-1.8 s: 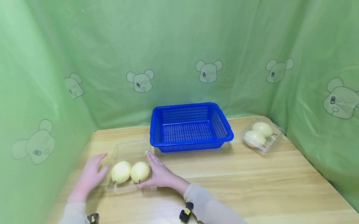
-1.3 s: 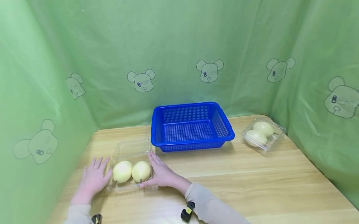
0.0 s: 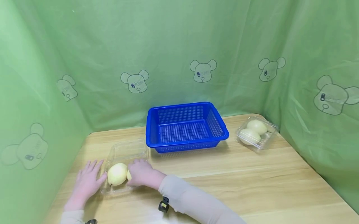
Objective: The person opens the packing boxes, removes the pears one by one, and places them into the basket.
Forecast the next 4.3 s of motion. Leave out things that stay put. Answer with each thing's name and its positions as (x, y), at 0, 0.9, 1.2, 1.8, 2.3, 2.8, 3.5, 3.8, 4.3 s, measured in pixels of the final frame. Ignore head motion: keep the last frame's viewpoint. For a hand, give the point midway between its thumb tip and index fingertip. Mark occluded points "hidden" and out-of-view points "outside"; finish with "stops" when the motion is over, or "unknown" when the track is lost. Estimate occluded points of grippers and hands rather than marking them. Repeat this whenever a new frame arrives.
pale yellow pear: (134, 174) (132, 174) (132, 167) (139, 152) (147, 134) (160, 124) (174, 109) (180, 103) (190, 101)
right hand: (139, 177) (138, 173) (137, 169) (143, 150) (151, 133) (163, 122) (177, 107) (184, 102) (195, 99)

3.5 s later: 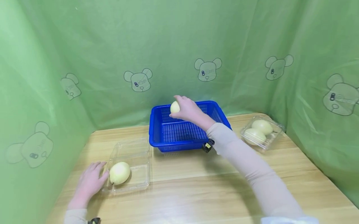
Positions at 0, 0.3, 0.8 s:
pale yellow pear: (177, 108) (183, 102) (194, 100)
right hand: (181, 106) (187, 101) (199, 98)

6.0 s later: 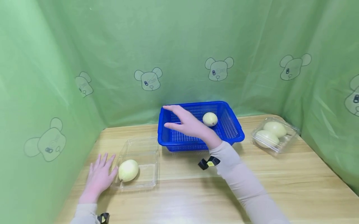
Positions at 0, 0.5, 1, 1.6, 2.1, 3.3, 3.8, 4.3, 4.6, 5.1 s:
pale yellow pear: (128, 170) (128, 170) (128, 170) (128, 172) (131, 173) (133, 171) (134, 165) (136, 156) (140, 149) (152, 137)
right hand: (173, 115) (149, 137) (137, 163) (136, 172) (139, 174) (141, 173) (142, 167) (145, 158) (149, 151) (160, 139)

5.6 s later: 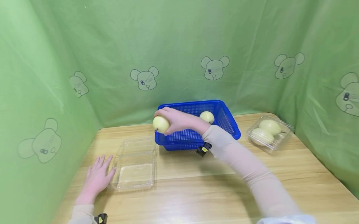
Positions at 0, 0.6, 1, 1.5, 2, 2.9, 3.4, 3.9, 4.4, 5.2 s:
pale yellow pear: (162, 124) (173, 111) (179, 106) (181, 107) (186, 110) (190, 118) (190, 120) stops
right hand: (169, 126) (180, 112) (186, 107) (188, 108) (192, 111) (196, 118) (196, 119) (197, 117) (197, 112) (206, 108)

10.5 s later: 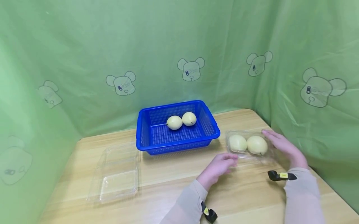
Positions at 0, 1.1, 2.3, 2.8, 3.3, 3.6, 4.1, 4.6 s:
left hand: (245, 158) (243, 149) (237, 152) (243, 156) (234, 148) (230, 145) (232, 151) (236, 157)

